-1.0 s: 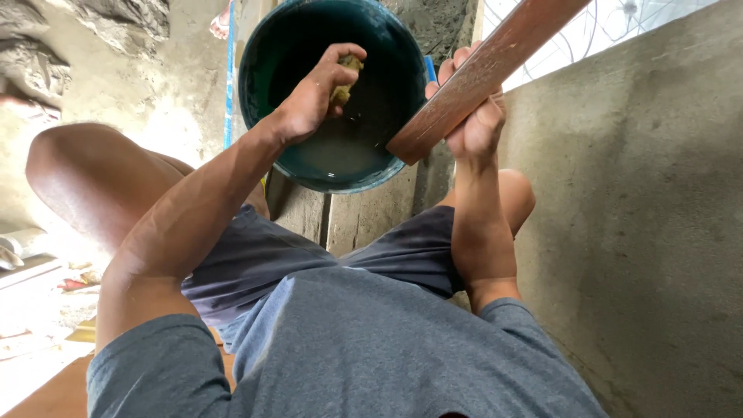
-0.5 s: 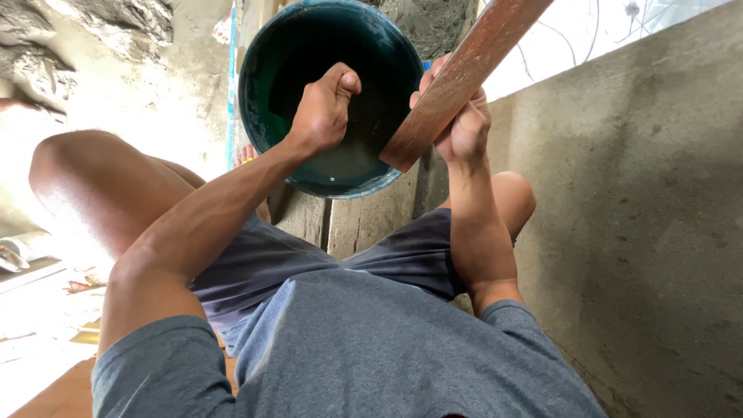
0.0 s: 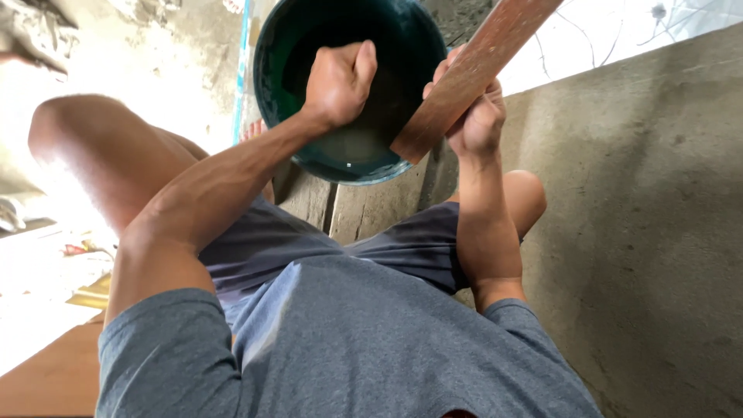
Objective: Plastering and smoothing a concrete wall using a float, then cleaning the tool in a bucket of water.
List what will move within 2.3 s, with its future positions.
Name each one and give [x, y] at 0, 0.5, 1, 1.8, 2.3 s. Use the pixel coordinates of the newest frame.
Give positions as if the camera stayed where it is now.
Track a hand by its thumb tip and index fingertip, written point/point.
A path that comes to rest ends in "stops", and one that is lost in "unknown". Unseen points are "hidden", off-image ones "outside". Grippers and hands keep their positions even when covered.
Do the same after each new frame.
long reddish-brown wooden float: [478, 64] [475, 68] [487, 50] [512, 35] [475, 36]
left hand: [369, 44]/[353, 83] [360, 90]/[353, 73] [361, 98]/[363, 89] [371, 97]/[373, 95] [358, 103]/[352, 110]
right hand: [460, 77]/[456, 67] [471, 72]/[467, 46] [469, 70]/[464, 49] [490, 45]/[488, 40] [467, 27]/[454, 20]

